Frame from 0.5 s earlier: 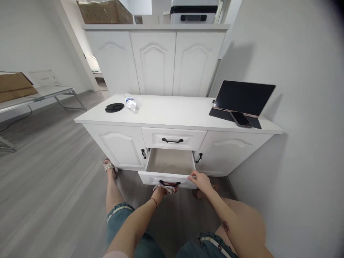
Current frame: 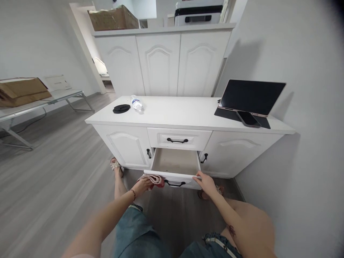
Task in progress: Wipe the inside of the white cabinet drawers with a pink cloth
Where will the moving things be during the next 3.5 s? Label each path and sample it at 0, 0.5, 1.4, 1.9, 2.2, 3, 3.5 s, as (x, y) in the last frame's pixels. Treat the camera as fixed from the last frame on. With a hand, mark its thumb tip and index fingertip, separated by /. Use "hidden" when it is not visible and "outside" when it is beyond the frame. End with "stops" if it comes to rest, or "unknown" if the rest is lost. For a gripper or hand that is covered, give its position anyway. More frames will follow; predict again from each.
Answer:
pink patterned cloth: (153, 180) (168, 180) (158, 177) (151, 180) (162, 186) (164, 203) (164, 203)
white drawer with black handle: (175, 176) (175, 176) (175, 176) (175, 176) (175, 173) (176, 170) (176, 160)
left hand: (148, 187)/(157, 182) (165, 187)/(172, 183) (155, 187)/(161, 182) (148, 188)/(156, 181) (162, 192)/(167, 184) (137, 161)/(143, 157) (128, 154)/(135, 152)
right hand: (194, 177)/(197, 178) (194, 177)/(196, 178) (194, 176)/(196, 178) (192, 176)/(196, 175) (187, 181)/(184, 177) (177, 179)/(174, 179) (176, 167)/(175, 166)

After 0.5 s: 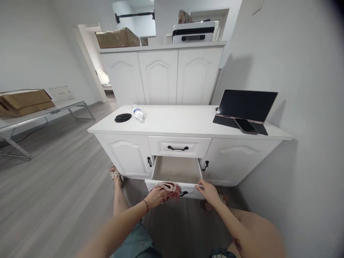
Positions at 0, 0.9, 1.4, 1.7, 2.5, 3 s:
pink patterned cloth: (169, 189) (159, 186) (152, 190) (163, 195) (166, 214) (166, 214)
white drawer with black handle: (176, 185) (176, 185) (176, 185) (177, 181) (177, 178) (177, 168)
left hand: (167, 197)/(173, 192) (157, 196)/(162, 191) (149, 198)/(157, 191) (163, 202)/(168, 194) (138, 169)/(144, 165) (129, 162)/(136, 160)
right hand: (196, 186)/(198, 186) (195, 185)/(198, 186) (194, 185)/(197, 184) (189, 190)/(186, 185) (178, 188)/(175, 188) (177, 175)/(177, 174)

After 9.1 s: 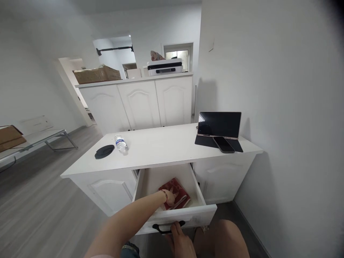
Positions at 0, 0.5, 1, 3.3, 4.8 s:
pink patterned cloth: (175, 194) (181, 195) (183, 184) hidden hidden
left hand: (173, 208)/(179, 192) (191, 208)/(191, 192) (192, 194)/(191, 184) unknown
right hand: (171, 234)/(169, 228) (170, 234)/(169, 229) (169, 235)/(170, 230) (200, 218)/(197, 209) (199, 216)/(197, 204)

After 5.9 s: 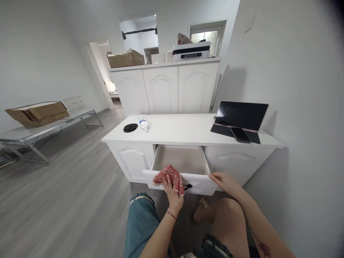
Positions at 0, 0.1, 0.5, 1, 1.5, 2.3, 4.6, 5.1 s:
pink patterned cloth: (169, 178) (176, 179) (197, 184) (204, 191) (175, 194) (179, 186) (155, 179) (157, 179)
left hand: (179, 186)/(175, 174) (187, 189)/(183, 176) (208, 197)/(206, 181) (209, 202)/(216, 191) (175, 200)/(180, 196) (180, 199)/(187, 186) (160, 190)/(163, 177) (161, 189)/(163, 176)
right hand: (210, 175)/(209, 179) (210, 173)/(209, 180) (213, 166)/(209, 177) (212, 166)/(210, 178) (206, 173)/(211, 181) (208, 175)/(212, 182) unknown

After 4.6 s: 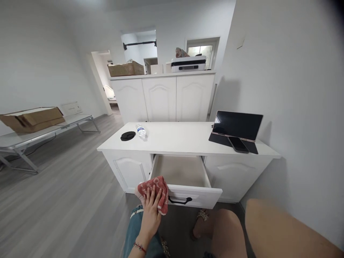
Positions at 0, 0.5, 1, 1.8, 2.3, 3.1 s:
pink patterned cloth: (153, 193) (155, 193) (160, 195) (177, 198) (155, 187) (163, 189)
white drawer with black handle: (179, 188) (179, 188) (179, 188) (179, 188) (179, 188) (177, 175)
left hand: (158, 205)/(161, 190) (160, 204)/(161, 190) (167, 205)/(167, 190) (176, 209)/(185, 196) (160, 195)/(160, 183) (168, 186)/(171, 186)

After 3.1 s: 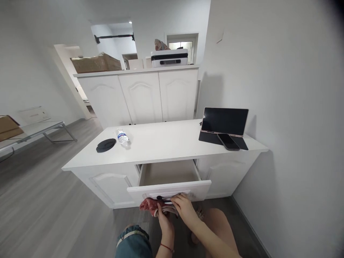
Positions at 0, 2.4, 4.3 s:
white drawer with black handle: hidden (170, 189) (174, 220)
white drawer with black handle: (169, 188) (169, 171) (169, 171)
right hand: (173, 201)/(169, 201) (174, 197)/(169, 190) (179, 237)/(174, 237)

